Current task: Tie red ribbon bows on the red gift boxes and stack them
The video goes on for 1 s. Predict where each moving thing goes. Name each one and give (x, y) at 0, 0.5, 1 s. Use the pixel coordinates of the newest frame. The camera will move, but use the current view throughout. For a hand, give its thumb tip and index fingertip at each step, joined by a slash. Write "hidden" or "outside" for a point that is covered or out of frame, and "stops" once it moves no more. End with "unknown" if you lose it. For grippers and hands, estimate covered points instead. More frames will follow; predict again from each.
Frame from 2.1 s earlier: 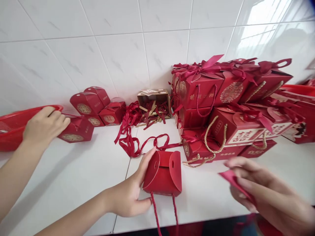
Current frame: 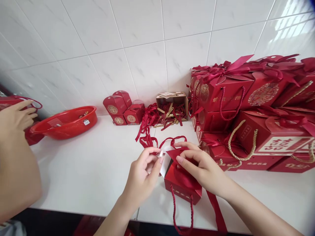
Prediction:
long red satin ribbon: (190, 180) (183, 169) (187, 168)
left hand: (162, 158)/(161, 154) (161, 155)/(164, 153) (140, 156)/(137, 159)
right hand: (176, 157)/(184, 172) (172, 161)/(179, 173) (206, 174)/(208, 173)

